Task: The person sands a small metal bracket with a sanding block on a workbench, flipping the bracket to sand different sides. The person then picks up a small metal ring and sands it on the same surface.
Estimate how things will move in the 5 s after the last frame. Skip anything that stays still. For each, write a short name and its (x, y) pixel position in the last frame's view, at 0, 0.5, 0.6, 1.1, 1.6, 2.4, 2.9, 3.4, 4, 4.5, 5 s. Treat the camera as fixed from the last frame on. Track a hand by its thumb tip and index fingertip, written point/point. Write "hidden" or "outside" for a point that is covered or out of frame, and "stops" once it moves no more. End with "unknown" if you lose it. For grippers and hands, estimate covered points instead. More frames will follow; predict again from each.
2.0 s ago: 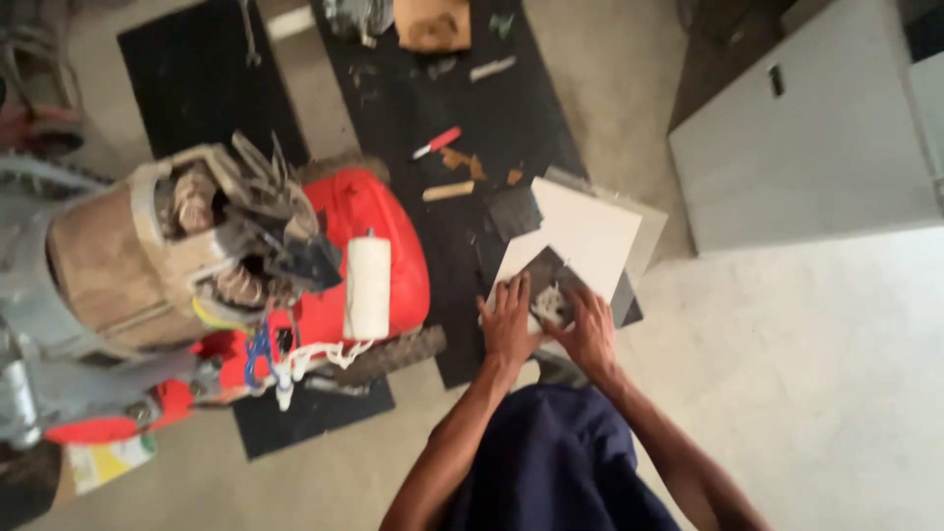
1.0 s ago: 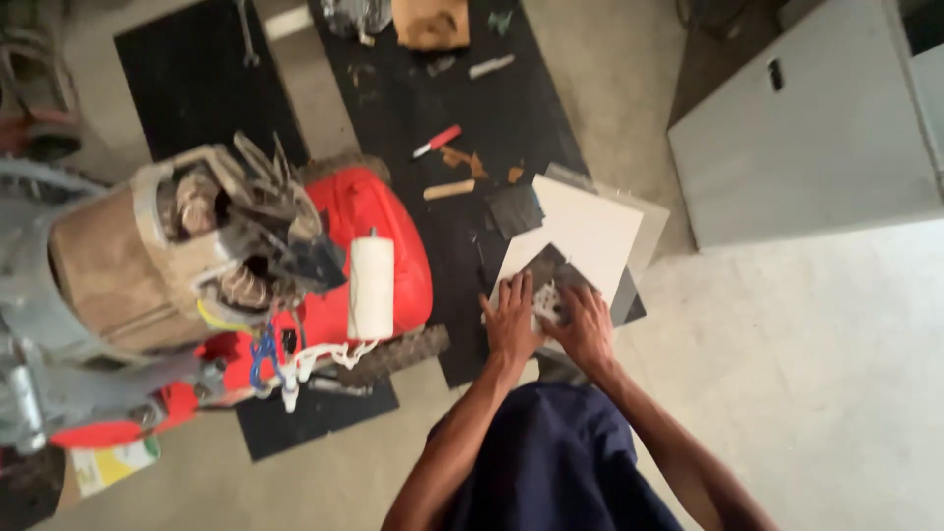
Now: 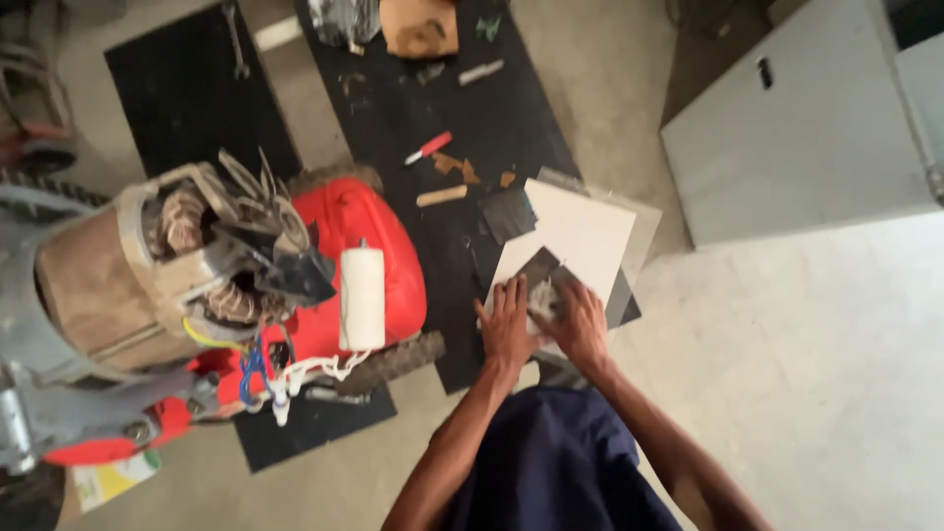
square metal plate with holes: (547, 301) (544, 302) (556, 296) (554, 292) (559, 288) (545, 294) (604, 297) (679, 376) (686, 395) (678, 381) (649, 359)
left hand: (544, 342)/(523, 279) (541, 339)/(523, 278) (548, 341)/(521, 279) (545, 340)/(524, 277) (548, 339)/(523, 277) (537, 337)/(524, 273) (552, 338)/(523, 277) (544, 333)/(525, 276) (539, 332)/(526, 274) (538, 332)/(526, 276) (527, 324)/(523, 276)
right hand: (535, 319)/(557, 284) (534, 323)/(552, 288) (545, 314)/(565, 280) (541, 309)/(564, 271) (545, 307)/(569, 274) (528, 311)/(555, 277) (581, 297)/(608, 280) (675, 353)/(634, 341) (715, 402)/(625, 350) (672, 346)/(629, 340) (720, 351)/(596, 317)

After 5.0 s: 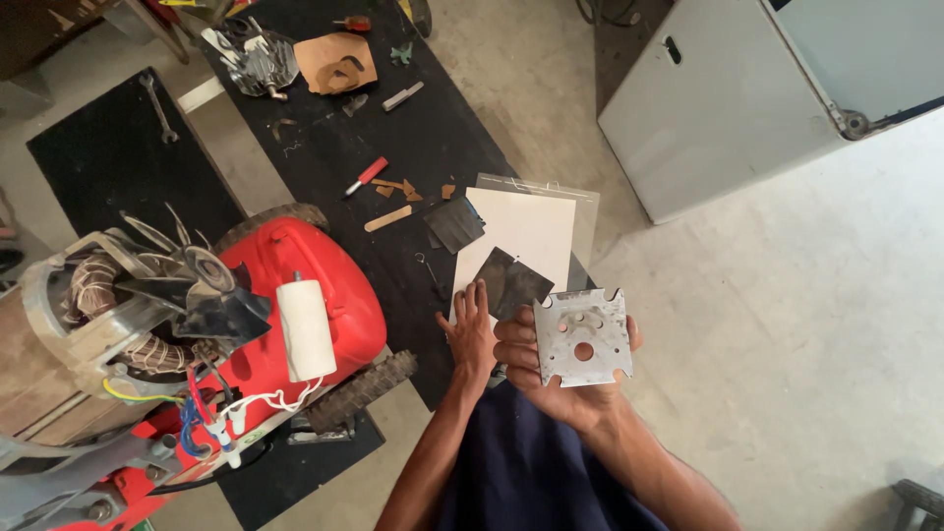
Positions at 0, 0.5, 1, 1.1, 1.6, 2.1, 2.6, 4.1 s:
square metal plate with holes: (583, 338) (525, 421) (607, 449) (606, 406) (575, 321) (576, 323) (574, 321) (562, 298)
left hand: (494, 330)/(479, 285) (525, 332)/(480, 279) (525, 331)/(480, 279) (523, 338)/(482, 284) (499, 333)/(479, 286) (491, 331)/(480, 285) (492, 334)/(480, 285) (503, 332)/(481, 285)
right hand: (642, 316)/(528, 309) (531, 455)/(502, 420) (618, 480)/(590, 457) (614, 415)/(569, 403) (561, 277)/(534, 297) (555, 296)/(530, 301) (563, 306)/(528, 300) (612, 280)/(515, 278)

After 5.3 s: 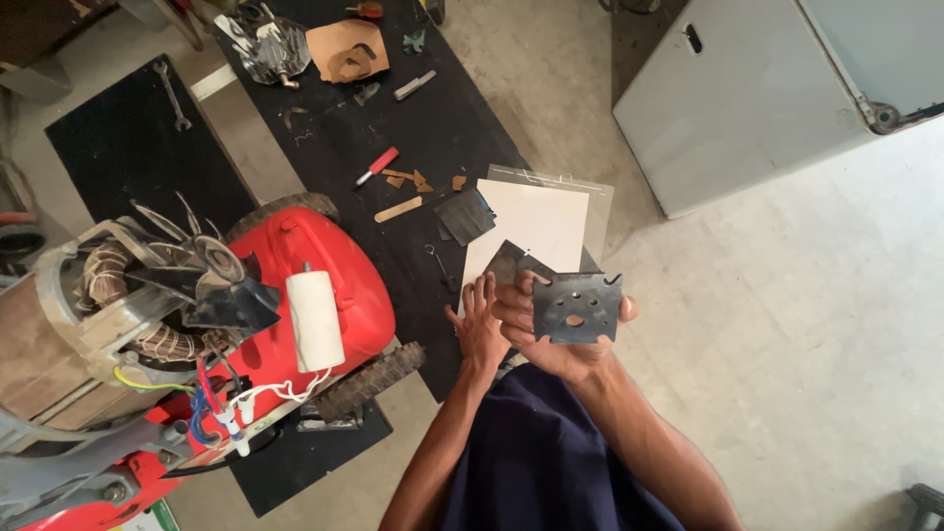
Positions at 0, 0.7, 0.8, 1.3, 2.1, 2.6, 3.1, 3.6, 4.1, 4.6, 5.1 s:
square metal plate with holes: (575, 308) (574, 309) (570, 306) (534, 291) (581, 293) (567, 288) (537, 272) (518, 285) (516, 283) stops
left hand: (507, 328)/(490, 277) (508, 327)/(490, 277) (510, 329)/(490, 276) (518, 329)/(489, 275) (530, 329)/(491, 276) (517, 328)/(493, 286) (530, 329)/(491, 276) (529, 327)/(484, 272) (526, 325)/(491, 277) (527, 328)/(489, 275) (518, 327)/(483, 274)
right hand: (633, 305)/(526, 279) (632, 305)/(527, 279) (624, 297)/(523, 277) (562, 306)/(501, 260) (658, 265)/(516, 289) (647, 241)/(510, 274) (549, 238)/(511, 240) (509, 301)/(512, 283) (502, 308)/(501, 292) (507, 301)/(511, 295) (496, 302)/(499, 293)

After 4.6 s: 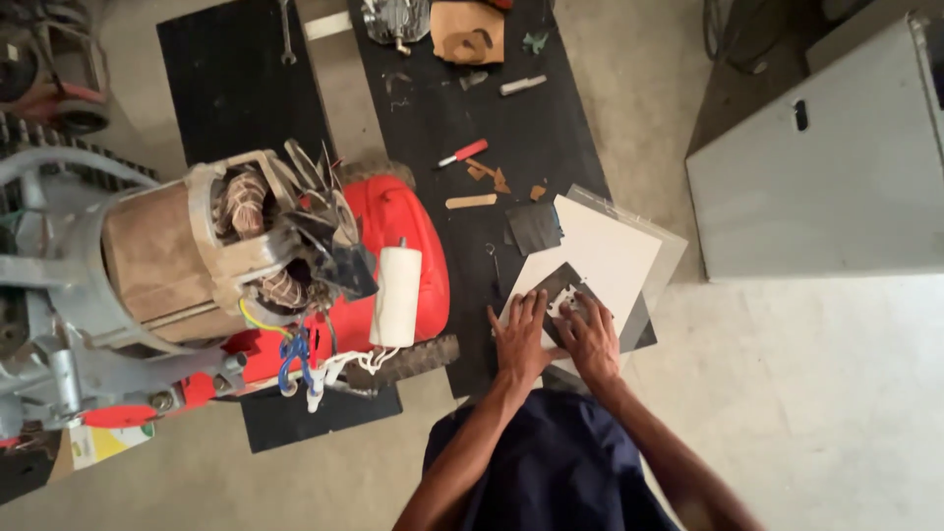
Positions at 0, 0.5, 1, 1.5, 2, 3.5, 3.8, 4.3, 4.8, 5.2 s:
square metal plate with holes: (569, 305) (562, 301) (564, 306) (566, 310) (563, 315) (560, 323) (590, 307) (640, 380) stops
right hand: (553, 323)/(559, 319) (540, 321)/(545, 312) (546, 325)/(552, 316) (560, 328)/(563, 312) (546, 349)/(558, 329) (547, 336)/(556, 323) (573, 316)/(599, 294) (698, 364)/(605, 354) (698, 364)/(601, 344) (705, 368)/(616, 340)

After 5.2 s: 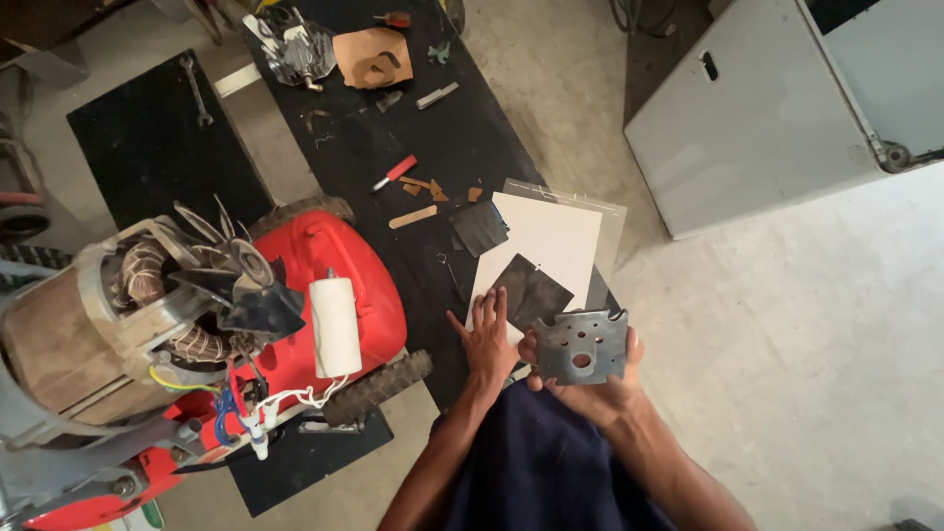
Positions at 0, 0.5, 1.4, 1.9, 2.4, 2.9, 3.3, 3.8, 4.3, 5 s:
square metal plate with holes: (581, 348) (580, 340) (586, 322) (589, 311) (569, 330) (565, 327) (565, 322) (565, 321) (572, 320) (560, 344)
left hand: (519, 344)/(502, 291) (518, 344)/(502, 290) (598, 351)/(555, 263) (528, 375)/(515, 347) (549, 318)/(530, 303) (529, 319)/(524, 288) (555, 333)/(512, 284) (564, 351)/(516, 297) (542, 357)/(502, 311) (525, 331)/(539, 333)
right hand: (637, 324)/(551, 318) (630, 317)/(556, 281) (540, 330)/(522, 292) (634, 290)/(579, 261) (612, 304)/(551, 279) (611, 300)/(556, 273) (608, 292)/(547, 270) (615, 295)/(553, 278) (622, 293)/(564, 270) (583, 339)/(580, 315)

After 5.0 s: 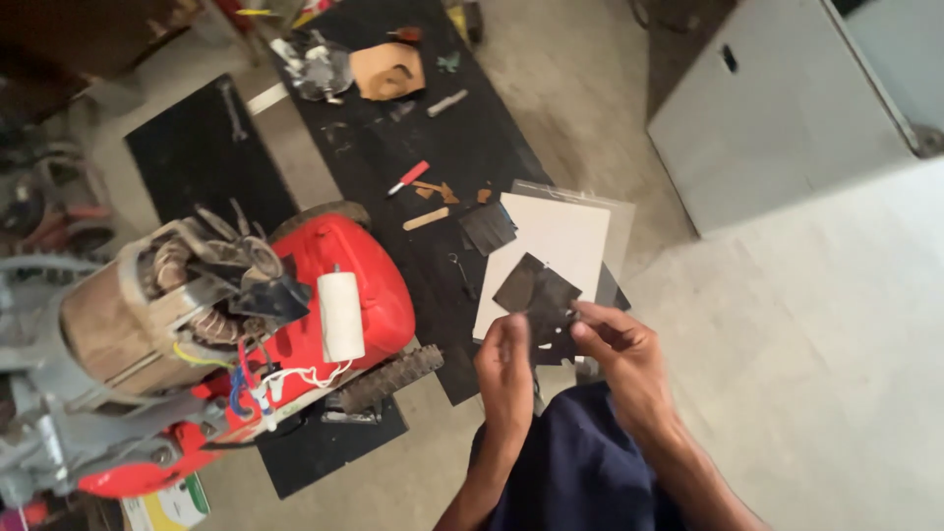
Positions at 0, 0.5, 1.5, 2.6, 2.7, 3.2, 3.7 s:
square metal plate with holes: (553, 333) (603, 307) (589, 297) (608, 214) (607, 226) (577, 295) (559, 290)
left hand: (517, 320)/(534, 323) (589, 299)/(578, 291) (550, 330)/(551, 321) (549, 263)/(539, 267) (556, 256)/(547, 258) (566, 289)/(551, 284) (551, 306)/(542, 297)
right hand: (575, 329)/(574, 306) (620, 286)/(606, 270) (594, 298)/(588, 303) (609, 220)/(606, 216) (602, 234)/(611, 230) (583, 300)/(578, 282) (568, 299)/(571, 276)

